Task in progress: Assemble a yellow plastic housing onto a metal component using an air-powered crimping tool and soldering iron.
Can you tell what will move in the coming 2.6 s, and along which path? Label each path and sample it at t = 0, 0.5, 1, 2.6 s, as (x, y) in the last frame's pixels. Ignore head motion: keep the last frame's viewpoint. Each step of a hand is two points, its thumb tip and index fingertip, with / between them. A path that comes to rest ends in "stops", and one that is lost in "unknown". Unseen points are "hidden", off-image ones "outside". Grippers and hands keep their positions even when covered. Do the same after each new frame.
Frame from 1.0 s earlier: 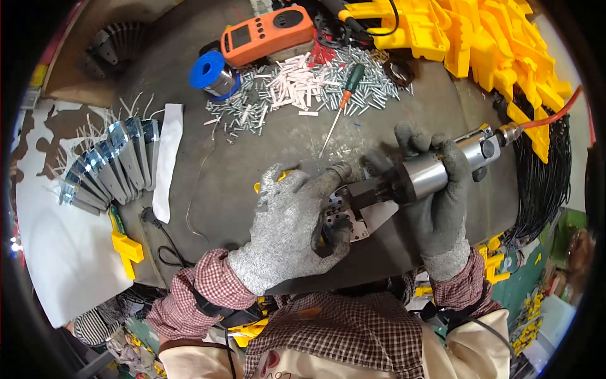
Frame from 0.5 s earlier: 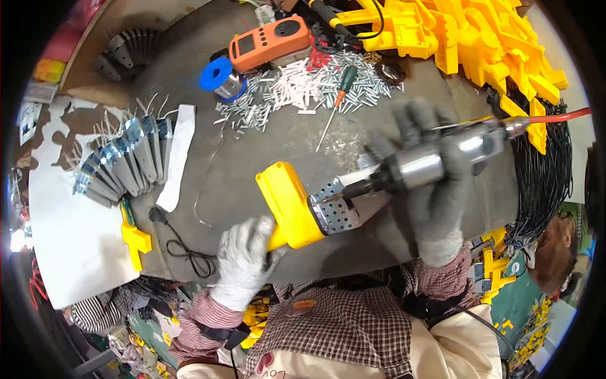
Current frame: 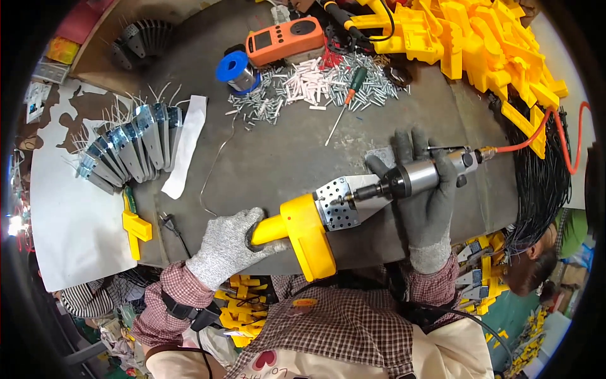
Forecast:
silver air-powered tool with red hose: (423, 174) (412, 165) (428, 189) (472, 177)
right hand: (443, 155)/(430, 136) (431, 150)/(423, 138) (448, 172)/(440, 147) (123, 215)/(117, 207)

